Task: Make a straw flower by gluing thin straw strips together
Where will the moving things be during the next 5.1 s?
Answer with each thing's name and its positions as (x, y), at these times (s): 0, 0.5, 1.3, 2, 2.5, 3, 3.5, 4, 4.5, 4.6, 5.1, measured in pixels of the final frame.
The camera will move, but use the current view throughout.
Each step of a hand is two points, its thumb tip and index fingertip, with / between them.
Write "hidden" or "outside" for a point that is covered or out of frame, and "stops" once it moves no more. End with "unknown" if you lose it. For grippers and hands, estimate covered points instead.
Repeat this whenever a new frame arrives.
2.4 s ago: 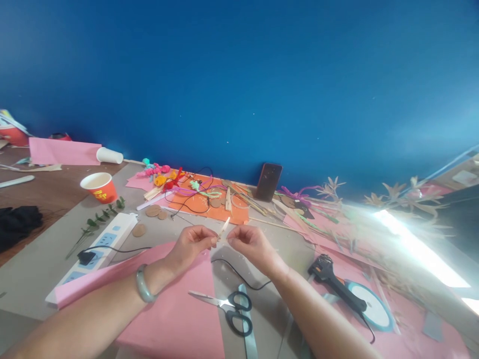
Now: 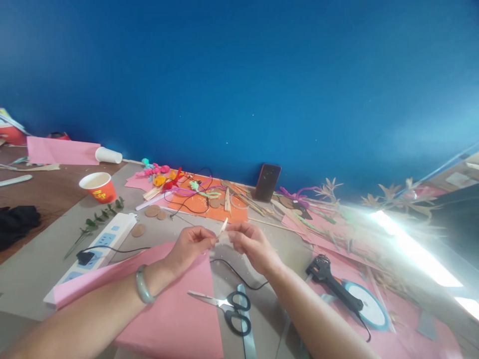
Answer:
right hand: (228, 235)/(226, 233) (221, 233)/(221, 242) (224, 234)/(228, 246) (224, 233)/(229, 246) (223, 234)/(225, 246) (219, 236)/(223, 246) (222, 235)/(225, 245) (223, 235)/(226, 245) (221, 238)/(224, 247) (221, 239)/(224, 247) (221, 237)/(220, 243)

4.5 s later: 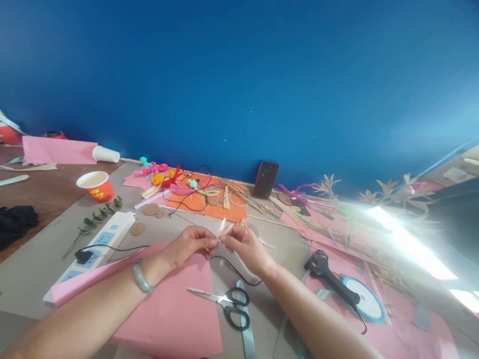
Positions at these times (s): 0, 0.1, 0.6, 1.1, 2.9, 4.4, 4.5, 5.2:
small straw flower: (222, 230) (222, 229) (218, 226) (217, 222) stops
black hot glue gun: (326, 273) (326, 273) (326, 273) (326, 273) (372, 264) (243, 245) stops
left hand: (217, 241)/(215, 245) (217, 242)/(215, 245) (216, 236)/(213, 239) (214, 233)/(212, 237) (214, 235)/(214, 239) (213, 231)/(213, 238) stops
right hand: (220, 235)/(223, 244) (219, 236)/(223, 244) (219, 234)/(218, 240) (225, 228)/(226, 230) (362, 261)/(350, 265) (240, 256)/(245, 278) (240, 256)/(245, 277) (238, 253)/(247, 278)

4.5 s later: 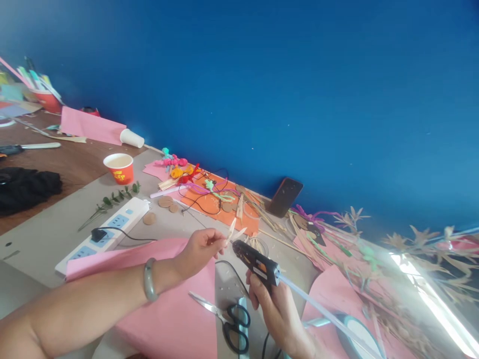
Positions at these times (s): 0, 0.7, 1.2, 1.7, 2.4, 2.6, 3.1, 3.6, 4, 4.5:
small straw flower: (231, 232) (232, 232) (232, 231) (232, 231) (232, 232) (232, 233) (232, 232) (236, 238) (237, 242) (235, 236)
black hot glue gun: (258, 265) (257, 264) (257, 264) (258, 264) (259, 264) (257, 266) (259, 266) (281, 257) (300, 247) (289, 258)
left hand: (227, 241)/(225, 247) (227, 241)/(225, 247) (227, 241)/(226, 247) (227, 241)/(226, 247) (228, 241)/(227, 247) (228, 241)/(227, 246) (228, 242)/(227, 246) (232, 249)/(230, 254) (234, 253)/(230, 259) (230, 247)/(227, 252)
right hand: (252, 275)/(253, 298) (251, 271)/(256, 300) (250, 274)/(251, 297) (251, 271)/(256, 302) (252, 271)/(258, 302) (252, 271)/(258, 303) (251, 273)/(256, 301) (254, 261)/(253, 264) (279, 247)/(276, 253) (297, 270)/(295, 260)

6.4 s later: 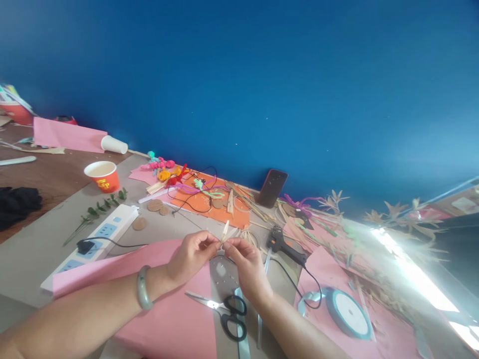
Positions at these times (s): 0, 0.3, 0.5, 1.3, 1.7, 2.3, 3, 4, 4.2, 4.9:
right hand: (225, 241)/(225, 247) (224, 243)/(222, 245) (223, 245)/(222, 243) (221, 247)/(220, 243) (221, 248)/(221, 244) (222, 247)/(224, 244) (223, 247)/(223, 243) (220, 248)/(223, 243) stops

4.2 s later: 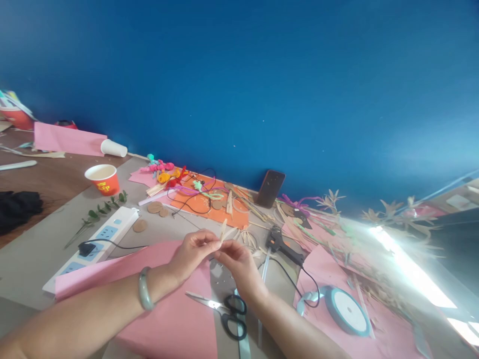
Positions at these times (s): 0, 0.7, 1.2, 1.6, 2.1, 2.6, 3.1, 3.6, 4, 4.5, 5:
right hand: (214, 251)/(217, 248) (217, 248)/(217, 252) (215, 251)/(217, 257) (214, 253)/(216, 258) (267, 238)/(261, 236) (264, 239)/(258, 238) (239, 232)/(235, 234) (242, 229)/(240, 233) (243, 226)/(240, 228) (243, 240)/(242, 237) (252, 231)/(251, 236)

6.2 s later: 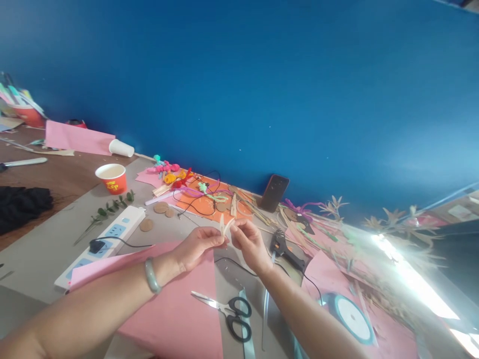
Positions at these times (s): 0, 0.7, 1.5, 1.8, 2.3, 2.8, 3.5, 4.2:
right hand: (233, 226)/(233, 228) (235, 233)/(238, 232) (227, 231)/(228, 239) (233, 229)/(235, 239) (235, 232)/(238, 245) (234, 236)/(239, 250) (234, 236)/(237, 248) (230, 238)/(233, 250)

